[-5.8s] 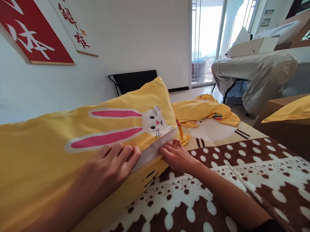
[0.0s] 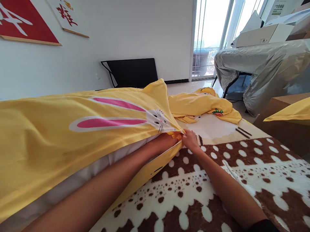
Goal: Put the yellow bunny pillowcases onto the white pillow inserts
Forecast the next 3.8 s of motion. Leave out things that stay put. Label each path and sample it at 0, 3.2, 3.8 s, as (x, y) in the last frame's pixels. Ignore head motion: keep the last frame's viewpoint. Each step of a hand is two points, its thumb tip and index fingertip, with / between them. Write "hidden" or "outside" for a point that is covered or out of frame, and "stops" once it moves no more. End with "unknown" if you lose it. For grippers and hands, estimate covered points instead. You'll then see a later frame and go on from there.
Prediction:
white pillow in yellow bunny pillowcase: (85, 142) (67, 148) (62, 169)
left hand: (180, 140)/(182, 140) (183, 136)/(186, 132) (131, 112)/(119, 120)
right hand: (184, 136)/(179, 137) (175, 130)/(174, 131) (166, 143)/(167, 145)

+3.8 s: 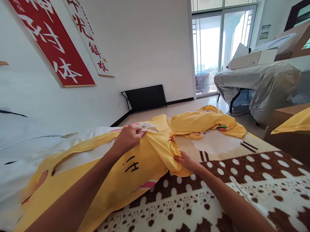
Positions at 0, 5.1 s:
white pillow in yellow bunny pillowcase: (104, 174) (152, 182)
right hand: (173, 158)/(174, 159) (233, 177)/(237, 185)

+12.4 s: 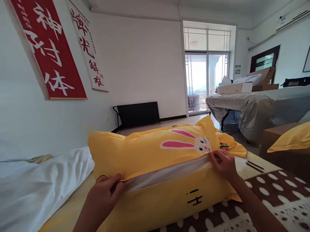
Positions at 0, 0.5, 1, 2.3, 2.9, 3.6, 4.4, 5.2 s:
white pillow in yellow bunny pillowcase: (160, 174) (159, 175) (155, 178) (167, 174) (161, 179) (158, 177) (158, 184) (154, 185)
right hand: (210, 155)/(212, 159) (217, 160)/(216, 162) (215, 169)/(213, 174) (204, 173)/(211, 177) (210, 172)/(209, 175) (193, 188)/(191, 195) (191, 184)/(192, 191) (193, 179)/(197, 185)

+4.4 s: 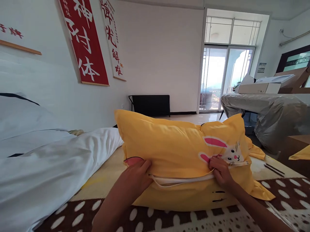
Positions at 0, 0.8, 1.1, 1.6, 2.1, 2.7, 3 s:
white pillow in yellow bunny pillowcase: (184, 162) (182, 162) (181, 161) (184, 160) (181, 156) (182, 156) (183, 155)
left hand: (146, 177)/(149, 174) (149, 167)/(152, 169) (144, 167)/(146, 172) (146, 168)/(144, 172) (149, 172)/(144, 174) (152, 170)/(147, 174) (149, 172)/(151, 165)
right hand: (213, 168)/(214, 174) (218, 164)/(221, 169) (209, 164)/(205, 164) (141, 188)/(139, 185) (142, 180)/(149, 177) (152, 179)/(151, 179) (154, 174)/(152, 176)

